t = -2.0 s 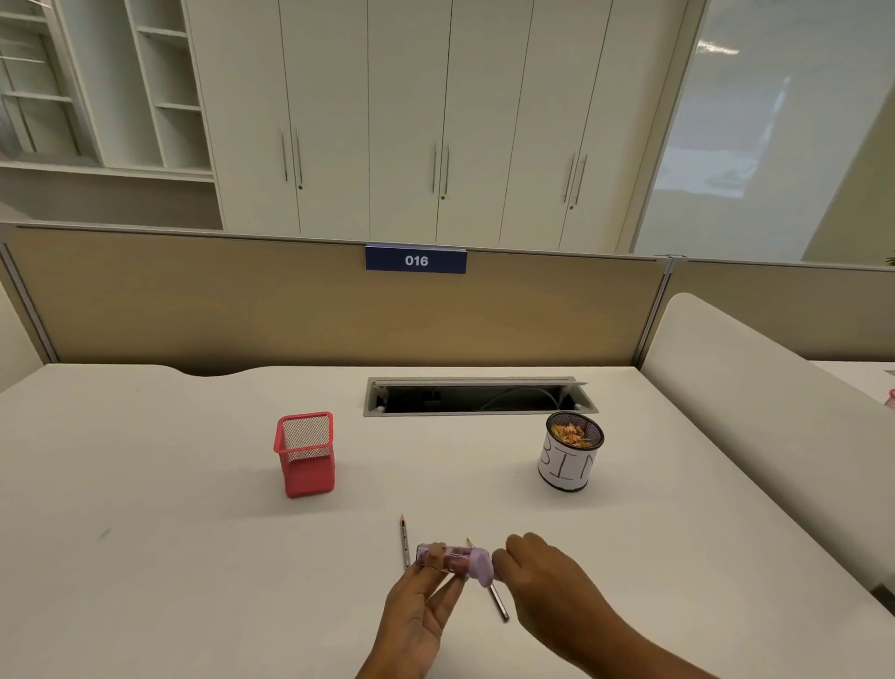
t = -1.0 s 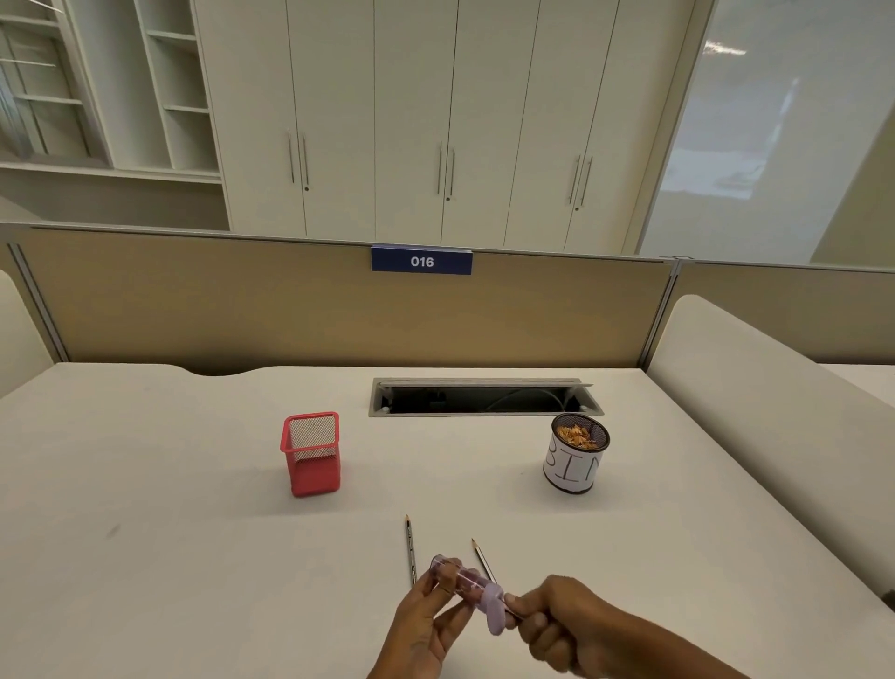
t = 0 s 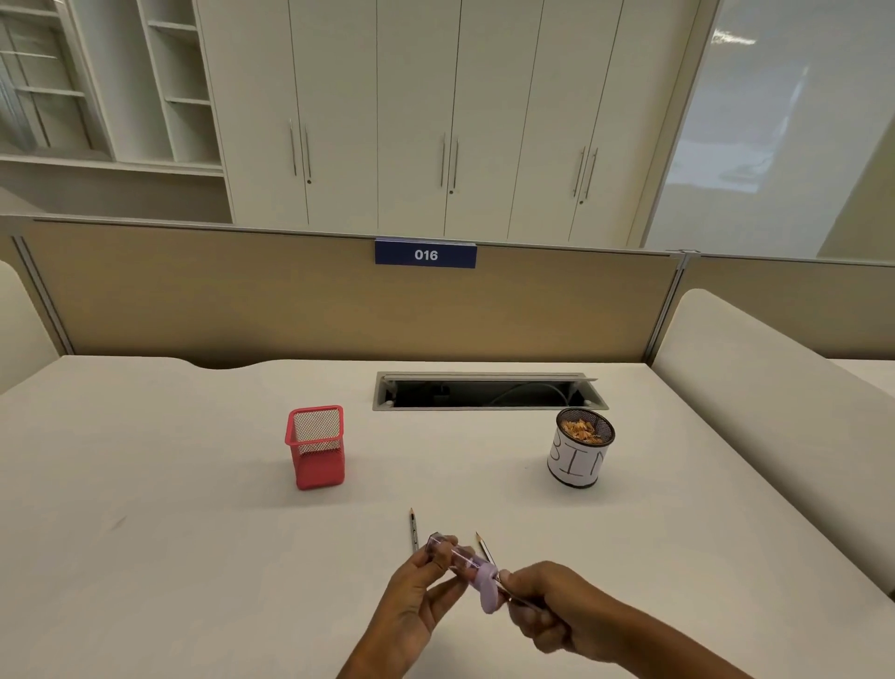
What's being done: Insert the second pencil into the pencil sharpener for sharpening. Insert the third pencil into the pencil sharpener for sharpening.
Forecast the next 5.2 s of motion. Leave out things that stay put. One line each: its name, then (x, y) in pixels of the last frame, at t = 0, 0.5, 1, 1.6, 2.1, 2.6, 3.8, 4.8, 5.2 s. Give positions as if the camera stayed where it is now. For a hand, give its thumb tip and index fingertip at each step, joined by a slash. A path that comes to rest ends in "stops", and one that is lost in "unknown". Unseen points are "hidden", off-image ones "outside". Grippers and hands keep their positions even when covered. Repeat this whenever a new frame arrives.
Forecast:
purple pencil sharpener: (467, 566) (458, 564) (404, 541) (389, 560) (387, 566) (396, 568) (424, 560) (457, 570) (454, 544)
short striped pencil: (520, 599) (498, 582) (531, 579) (512, 558) (513, 568) (501, 576) (483, 575) (500, 605) (501, 592)
left hand: (450, 549)/(462, 549) (441, 548)/(453, 551) (386, 537)/(401, 534) (374, 554)/(387, 554) (367, 559)/(391, 556) (378, 561)/(399, 562) (409, 551)/(430, 556) (442, 553)/(455, 556) (438, 532)/(454, 534)
right hand: (504, 578)/(496, 605) (496, 575)/(488, 605) (524, 575)/(526, 594) (502, 564)/(503, 567) (505, 556)/(488, 568) (500, 574)/(500, 583) (478, 572)/(469, 574) (494, 591)/(491, 617) (506, 609)/(502, 595)

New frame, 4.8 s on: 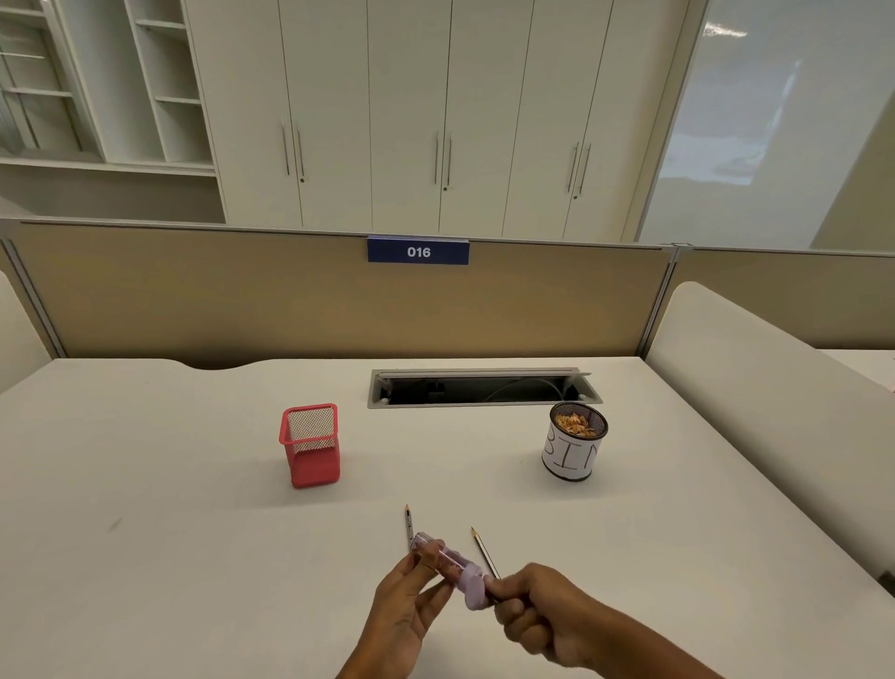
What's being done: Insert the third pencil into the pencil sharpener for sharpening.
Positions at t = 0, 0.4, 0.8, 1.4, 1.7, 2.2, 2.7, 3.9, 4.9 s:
purple pencil sharpener: (452, 564) (448, 539) (454, 550) (452, 516) (449, 506) (450, 509) (456, 513) (458, 518) (389, 532)
short striped pencil: (494, 598) (494, 588) (494, 579) (495, 565) hidden hidden hidden hidden (514, 554)
left hand: (437, 548)/(450, 551) (432, 527)/(448, 529) (439, 537)/(451, 537) (437, 502)/(449, 498) (436, 496)/(445, 495) (435, 493)/(448, 493) (443, 498)/(454, 494) (444, 502)/(457, 507) (375, 526)/(385, 528)
right hand: (488, 584)/(484, 609) (500, 602)/(496, 588) (490, 557)/(493, 580) (492, 544)/(490, 557) (496, 580)/(490, 559) (488, 521)/(484, 545) (493, 538)/(499, 558) (505, 612)/(496, 582) (507, 544)/(502, 566)

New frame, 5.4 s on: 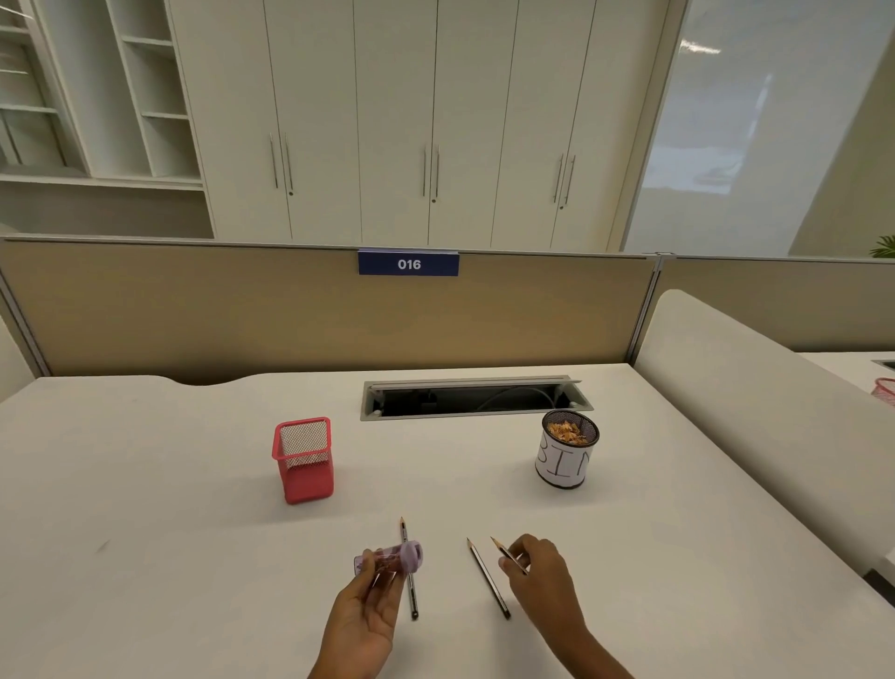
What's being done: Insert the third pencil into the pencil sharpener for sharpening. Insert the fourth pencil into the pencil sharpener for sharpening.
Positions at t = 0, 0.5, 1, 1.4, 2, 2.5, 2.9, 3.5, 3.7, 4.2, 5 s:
purple pencil sharpener: (390, 559) (393, 569) (383, 570) (362, 574) (371, 569) (378, 564) (401, 570) (415, 579) (418, 574) (399, 568) (405, 563)
short striped pencil: (512, 559) (497, 546) (480, 535) (478, 543) stops
long gray pencil: (410, 577) (410, 577) (410, 577) (410, 577) (415, 571) (425, 560) (448, 556) (457, 567) (458, 573) (439, 569) (436, 567)
left hand: (375, 554)/(383, 556) (375, 564)/(385, 561) (369, 564)/(381, 562) (346, 570)/(362, 572) unknown
right hand: (504, 556)/(507, 560) (493, 553)/(500, 555) (484, 545)/(491, 541) (401, 563)/(416, 548) (441, 602)/(425, 603) (457, 585)/(449, 596) (467, 565)/(456, 565) (495, 611)/(486, 596) (488, 615)/(487, 601) (444, 603)/(453, 587) (449, 571)/(458, 583)

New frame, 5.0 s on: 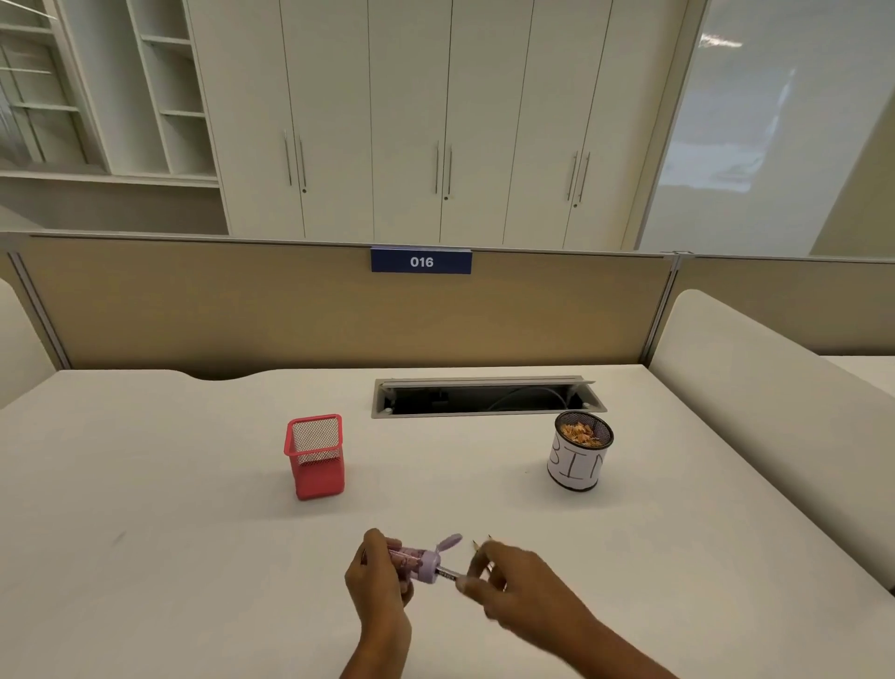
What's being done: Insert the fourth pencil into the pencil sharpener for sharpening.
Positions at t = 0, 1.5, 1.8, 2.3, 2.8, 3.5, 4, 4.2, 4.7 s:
purple pencil sharpener: (415, 563) (411, 557) (407, 555) (418, 542) (419, 542) (403, 534) (404, 528) (412, 543) (414, 536)
long gray pencil: (453, 575) (455, 592) (452, 568) (476, 582) (460, 575) (448, 562) (443, 543) (459, 583) (454, 554)
left hand: (381, 542)/(397, 553) (363, 516)/(396, 542) (360, 530)/(391, 550) (372, 505)/(404, 530) (377, 501)/(403, 528) (370, 509)/(389, 523) (366, 508)/(389, 521) (380, 513)/(396, 530) (376, 511)/(398, 526)
right hand: (460, 573)/(469, 586) (463, 585)/(461, 616) (476, 656)/(486, 621) (465, 565)/(466, 600) (466, 573)/(467, 594) (448, 557)/(450, 579) (449, 594)/(466, 585) (453, 574)/(457, 596) (446, 583)/(472, 591)

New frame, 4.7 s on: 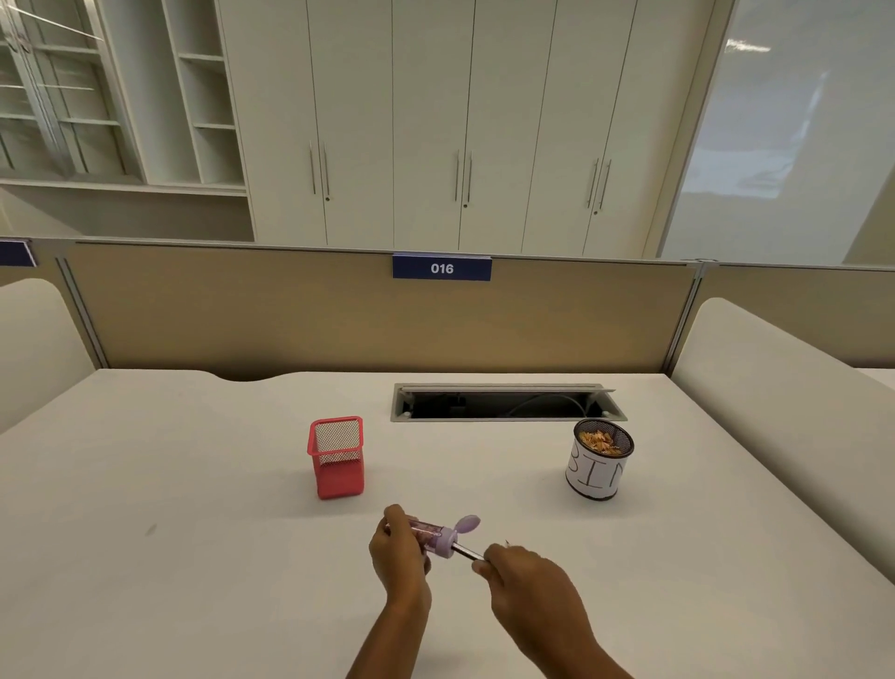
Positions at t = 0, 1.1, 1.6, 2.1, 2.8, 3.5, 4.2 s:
purple pencil sharpener: (432, 538) (430, 538) (438, 550) (393, 527) (412, 530) (433, 545) (440, 550)
long gray pencil: (473, 556) (479, 572) (468, 565) (503, 574) (507, 543) (494, 567) (525, 632)
left hand: (396, 512)/(417, 527) (392, 498)/(418, 519) (402, 516)/(427, 535) (355, 507)/(379, 517) (390, 526)/(408, 532) (418, 546)/(428, 550) (424, 546)/(442, 553)
right hand: (464, 585)/(490, 593) (474, 555)/(472, 585) (468, 559)/(469, 599) (483, 554)/(493, 579) (509, 544)/(498, 541) (493, 572)/(495, 554) (477, 538)/(474, 535)

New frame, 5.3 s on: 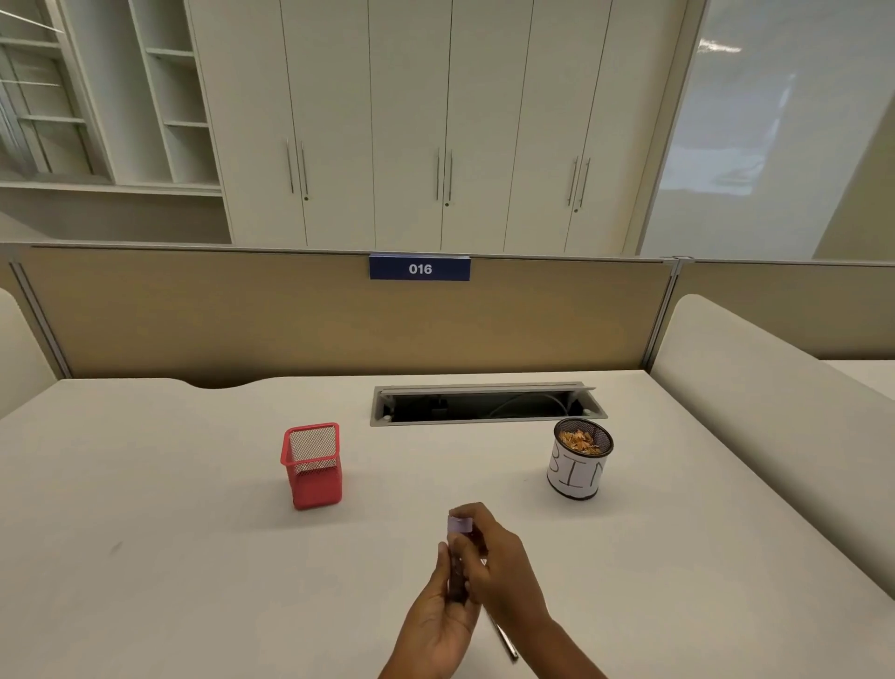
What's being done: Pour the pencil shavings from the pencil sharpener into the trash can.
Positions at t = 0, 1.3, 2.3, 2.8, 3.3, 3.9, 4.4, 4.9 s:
purple pencil sharpener: (459, 552) (583, 439) (580, 423) (589, 429) (587, 417) (592, 406) stops
left hand: (450, 547)/(472, 544) (583, 417)/(584, 437) (568, 407)/(567, 413) (574, 428)/(572, 409) (566, 407)/(575, 406) (555, 407)/(576, 410) (565, 407)/(582, 410) (576, 408)/(591, 413)
right hand: (453, 536)/(444, 520) (571, 440)/(574, 428) (592, 433)/(595, 423) (602, 427)/(609, 417) (609, 417)/(612, 409) (612, 404)/(609, 395) (609, 414)/(609, 402) (602, 418)/(609, 418)

